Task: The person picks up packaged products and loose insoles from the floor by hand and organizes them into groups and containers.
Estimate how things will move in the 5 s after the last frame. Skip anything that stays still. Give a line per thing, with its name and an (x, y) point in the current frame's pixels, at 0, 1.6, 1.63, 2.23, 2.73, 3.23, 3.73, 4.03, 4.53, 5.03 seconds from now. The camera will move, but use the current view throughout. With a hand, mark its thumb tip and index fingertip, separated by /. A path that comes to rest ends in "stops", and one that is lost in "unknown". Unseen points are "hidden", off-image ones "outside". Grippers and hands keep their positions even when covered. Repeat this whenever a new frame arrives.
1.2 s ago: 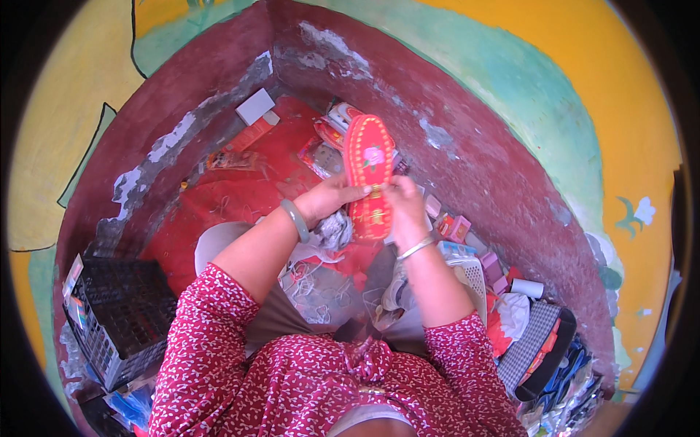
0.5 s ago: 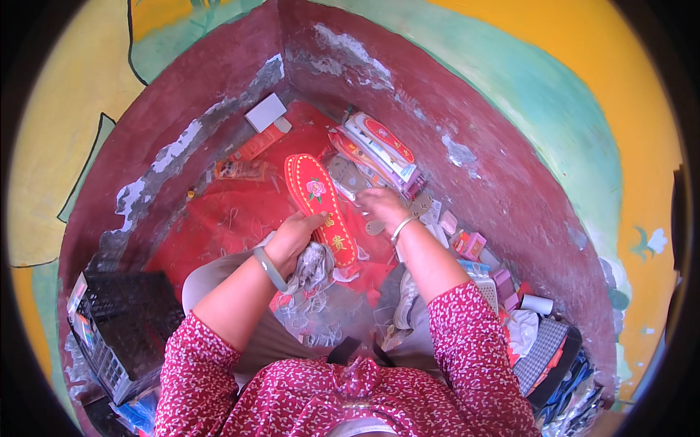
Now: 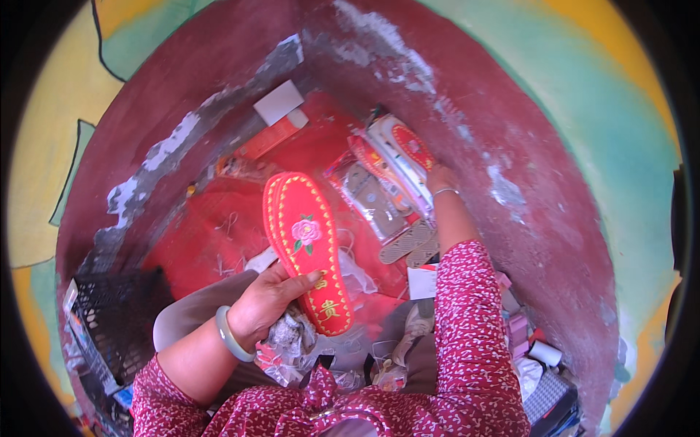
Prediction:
red embroidered insole with 富贵 characters: (308, 250) (475, 236) (468, 237) (338, 233) hidden hidden hidden hidden hidden hidden
red embroidered insole with 花开 characters: (413, 147) (331, 271) (332, 271) (373, 254) (384, 273) (395, 281) (398, 285) (435, 281) (385, 290) (355, 252)
grey embroidered insole: hidden (513, 212) (506, 213) (351, 230) (352, 232) (362, 241) (366, 250) (378, 267) hidden hidden
crumpled grey-white cloth: (290, 336) (315, 329) (316, 329) (349, 331) (343, 335) (344, 338) (341, 337) (343, 334) (340, 345) (339, 328)
left hand: (316, 274)/(326, 263) (343, 271)/(366, 268) (345, 272)/(367, 268) (373, 286)/(395, 258) (357, 260)/(387, 262) (363, 270)/(393, 270) (364, 271)/(392, 272) (366, 271)/(391, 274) (371, 284)/(405, 282) (356, 271)/(382, 253)
right hand: (431, 173)/(437, 168) (482, 259)/(478, 237) (480, 260)/(474, 238) (371, 297)/(385, 257) (394, 284)/(431, 236) (387, 290)/(429, 233) (402, 292)/(424, 246) (454, 277)/(450, 266) (416, 276)/(416, 257) (370, 304)/(417, 253)

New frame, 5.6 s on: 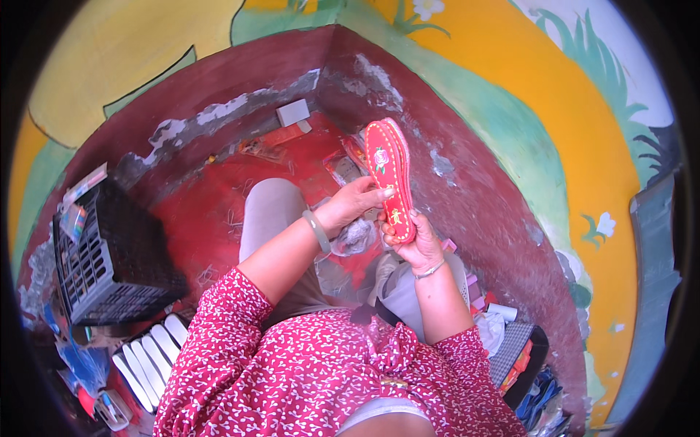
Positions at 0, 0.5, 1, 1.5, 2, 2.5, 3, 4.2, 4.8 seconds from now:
red embroidered insole with 花开 characters: (387, 178) (352, 176) (407, 195) hidden hidden hidden hidden hidden hidden
crumpled grey-white cloth: (355, 235) (338, 231) (328, 218) (167, 302) outside (270, 435) hidden hidden hidden
left hand: (390, 192)/(396, 187) (368, 188)/(370, 187) (330, 178)/(337, 186) (137, 285)/(143, 281) outside outside (138, 305)/(149, 307) (222, 272)/(228, 278) (226, 237)/(228, 245)
right hand: (413, 211)/(389, 203) (359, 219)/(355, 202) (408, 210)/(412, 217) (371, 232)/(379, 236) (368, 178)/(365, 185) (360, 178)/(359, 186) (397, 188)/(391, 193) (397, 192)/(389, 197) (412, 219)/(407, 219)

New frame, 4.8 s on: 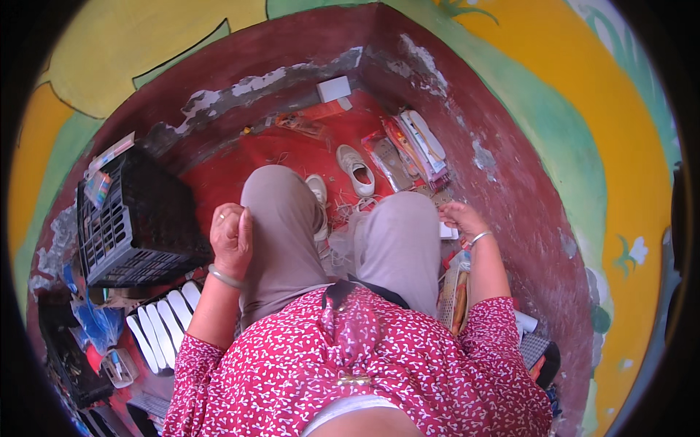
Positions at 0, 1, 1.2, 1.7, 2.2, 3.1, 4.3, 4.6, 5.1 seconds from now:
grey embroidered insole: hidden hidden hidden hidden (399, 224) hidden (401, 209) stops
beige and white sneaker: (355, 170) (355, 170) (355, 170) (355, 170) (355, 170) (356, 158) (351, 167) (366, 168) (384, 196)
left hand: (246, 212)/(247, 221) (238, 208)/(236, 196) (237, 210)/(233, 198) (233, 215)/(232, 200) (239, 212)/(239, 199) (237, 215)/(237, 200) (236, 214)/(233, 200) (236, 214)/(236, 199) (242, 211)/(241, 196)
right hand: (446, 210)/(441, 210) (391, 251)/(406, 255) (390, 247)/(404, 252) (390, 246)/(404, 250) (405, 227)/(409, 223) (367, 186)/(369, 184) (366, 204)/(370, 201) (375, 204)/(380, 198) (392, 224)/(394, 224)

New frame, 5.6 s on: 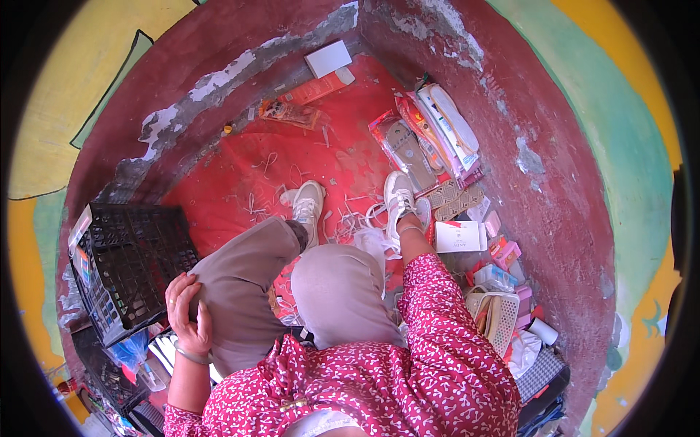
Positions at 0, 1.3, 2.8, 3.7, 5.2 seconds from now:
beige and white sneaker: (400, 205) (399, 207) (364, 205) (386, 194) (399, 210)
right hand: (401, 221)/(408, 219) (410, 224)/(413, 225) (343, 242)/(346, 226) (398, 230)/(399, 225) (408, 254)/(411, 254)

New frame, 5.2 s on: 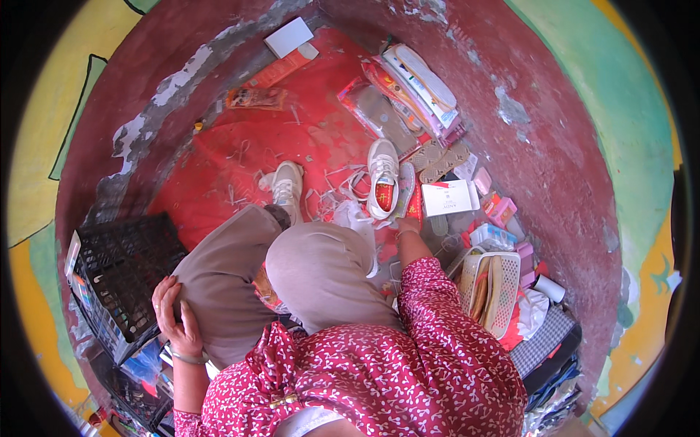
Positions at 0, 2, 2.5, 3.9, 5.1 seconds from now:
red embroidered insole with 花开 characters: (415, 205) (409, 199) (403, 199) (422, 227) (393, 238)
right hand: (399, 221)/(402, 221) (422, 211)/(419, 212) (395, 216)/(394, 219) (423, 240)/(422, 238) (408, 212)/(407, 211)

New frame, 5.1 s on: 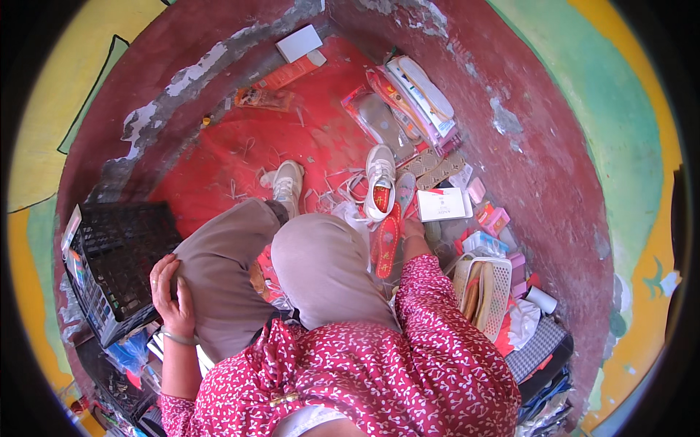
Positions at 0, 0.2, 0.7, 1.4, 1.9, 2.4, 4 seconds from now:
grey embroidered insole: (405, 197) (405, 197) (404, 194) (429, 191) (402, 213) (417, 214) (410, 211)
right hand: (406, 218)/(404, 218) (404, 215)/(404, 214) (401, 214)/(398, 215) (426, 200)/(426, 200) (407, 219)/(409, 207) (396, 245)/(405, 241) (388, 233)/(391, 232)

